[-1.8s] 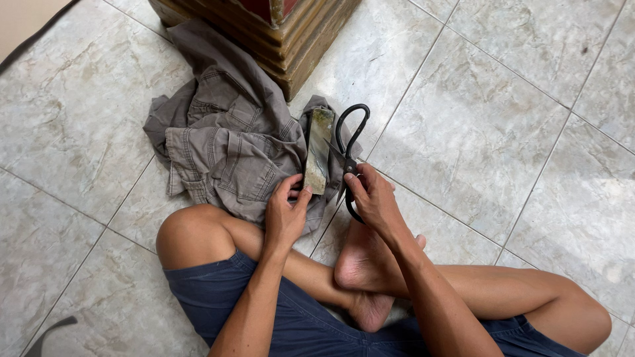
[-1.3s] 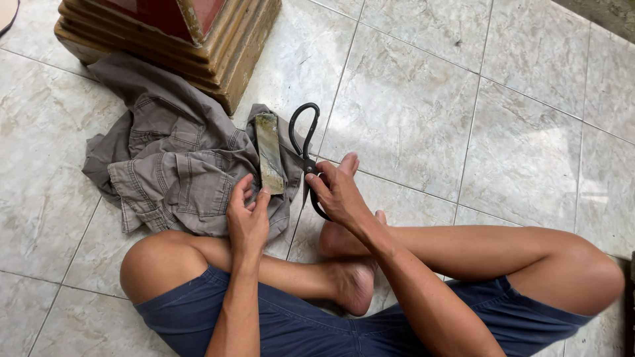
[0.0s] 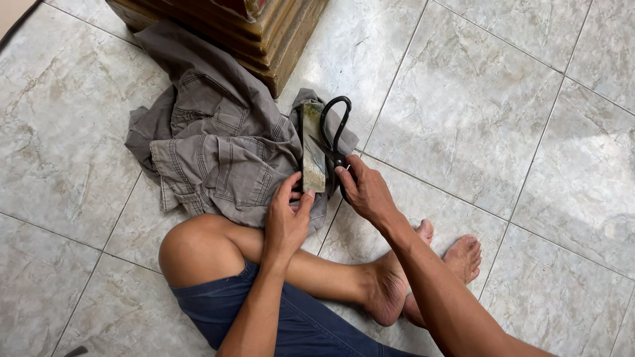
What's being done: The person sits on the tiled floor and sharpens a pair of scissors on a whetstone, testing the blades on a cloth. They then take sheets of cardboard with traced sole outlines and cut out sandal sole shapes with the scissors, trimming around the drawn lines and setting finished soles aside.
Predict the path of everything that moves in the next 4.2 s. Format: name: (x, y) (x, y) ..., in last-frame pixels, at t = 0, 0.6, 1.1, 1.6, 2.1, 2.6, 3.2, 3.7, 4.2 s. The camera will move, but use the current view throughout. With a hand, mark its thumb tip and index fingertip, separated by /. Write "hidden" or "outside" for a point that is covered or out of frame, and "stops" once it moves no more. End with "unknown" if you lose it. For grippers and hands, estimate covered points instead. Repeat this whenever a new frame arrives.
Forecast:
black scissors: (338, 160) (341, 168) (331, 148) (334, 159) (347, 177) (358, 185) (311, 152) (299, 153) (322, 171)
grey cloth with pockets: (226, 134) (226, 134) (226, 134) (226, 134) (226, 134) (226, 134) (237, 136) stops
left hand: (312, 191)/(299, 172) (308, 185)/(300, 171) (309, 180)/(303, 167) (310, 180)/(304, 167) (311, 181)/(305, 167) (291, 183)/(281, 168) (280, 156)/(279, 155) (285, 147)/(289, 145) (281, 146)/(286, 143)
right hand: (339, 170)/(345, 166) (340, 176)/(345, 174) (334, 161)/(341, 158) (336, 169)/(343, 167) (346, 184)/(351, 178) (357, 195)/(362, 191) (305, 163)/(319, 169) (295, 163)/(308, 165) (321, 185)/(330, 189)

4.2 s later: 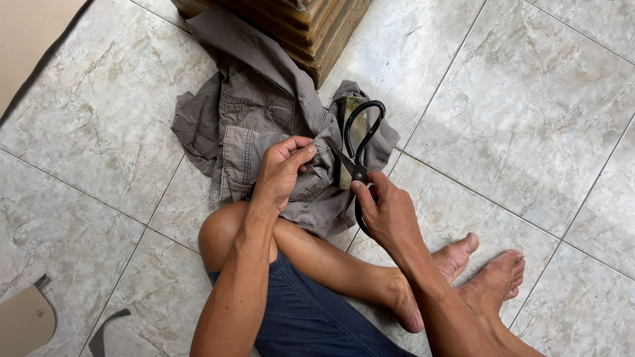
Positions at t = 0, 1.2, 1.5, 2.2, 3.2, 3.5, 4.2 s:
black scissors: (358, 172) (365, 194) (377, 205) (432, 239) (509, 257) (615, 315) outside
greenish-grey whetstone: (353, 141) (353, 141) (353, 141) (353, 141) (359, 148) (364, 159) outside
left hand: (318, 143)/(323, 140) (329, 153)/(331, 146) (371, 204)/(376, 200) (401, 218)/(407, 210) (379, 197)/(345, 188) (368, 197)/(346, 195) outside
right hand: (356, 186)/(365, 191) (380, 192)/(365, 216) (396, 192)/(370, 229) (440, 266)/(406, 254) (544, 301)/(462, 272) outside/(566, 330) outside

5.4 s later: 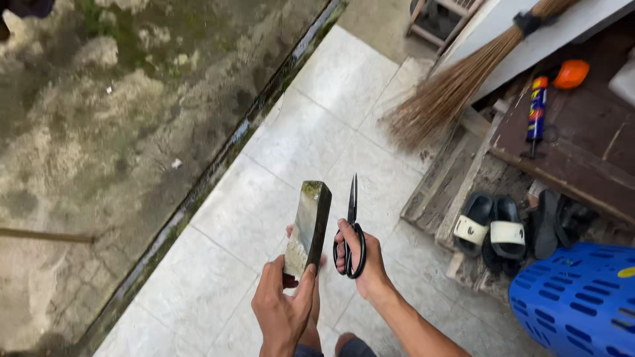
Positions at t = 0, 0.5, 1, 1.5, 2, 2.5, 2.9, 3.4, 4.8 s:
black scissors: (352, 222) outside outside outside outside outside outside outside outside
greenish-grey whetstone: (309, 231) outside outside outside outside outside outside outside hidden
left hand: (311, 273)/(289, 262) outside outside outside outside outside outside outside outside
right hand: (343, 222)/(340, 242) outside outside outside outside outside outside outside outside

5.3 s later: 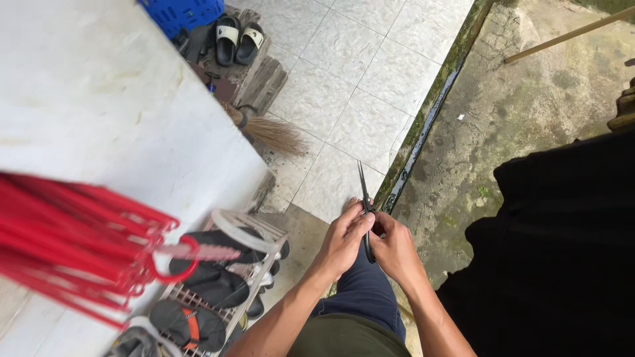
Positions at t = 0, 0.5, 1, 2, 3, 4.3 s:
black scissors: (366, 206) (403, 18) outside outside outside outside
left hand: (373, 211)/(377, 200) (405, 21)/(415, 22) outside outside outside outside
right hand: (367, 227)/(369, 222) (468, 31)/(456, 37) outside outside outside outside

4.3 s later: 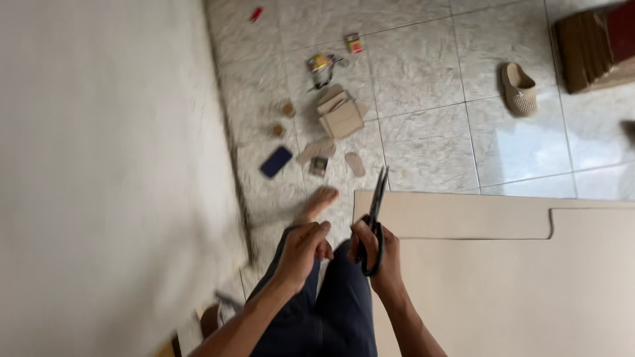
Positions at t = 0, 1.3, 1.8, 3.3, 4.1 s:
black scissors: (373, 220) (395, 251) (372, 289) (335, 260) (331, 260)
left hand: (321, 223)/(321, 241) (362, 182)/(358, 183) (331, 180)/(329, 184) (344, 201)/(344, 199) (342, 194)/(349, 186)
right hand: (356, 221)/(350, 238) (391, 250)/(384, 249) (362, 289)/(360, 283) (330, 260)/(329, 250) (321, 254)/(326, 252)

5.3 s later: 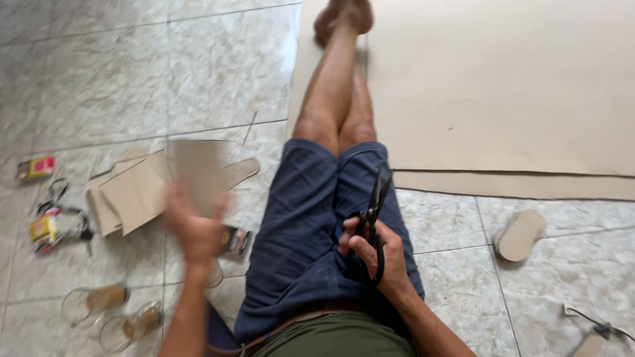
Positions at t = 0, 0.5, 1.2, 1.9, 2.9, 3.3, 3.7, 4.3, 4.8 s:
black scissors: (370, 219) (467, 207) (371, 242) (348, 252) (351, 257) (356, 263) (359, 264) stops
cardboard piece with two traced soles: (196, 175) (407, 205) (304, 132) (311, 164) (306, 172) (311, 185) (320, 193) (314, 193) (316, 197)
left hand: (233, 182)/(178, 161) (334, 210)/(330, 174) (312, 180)/(323, 190) (307, 215)/(317, 227) (304, 219)/(306, 240) (299, 214)/(305, 233) (309, 225)/(311, 246) (304, 223)/(304, 253) (302, 225)/(308, 246)
right hand: (352, 238)/(348, 225) (440, 221)/(431, 201) (376, 265)/(358, 255) (350, 278)/(331, 244) (336, 289)/(344, 270) (342, 283)/(351, 275) (341, 280)/(346, 273) (338, 283)/(344, 279) (340, 284)/(350, 289)

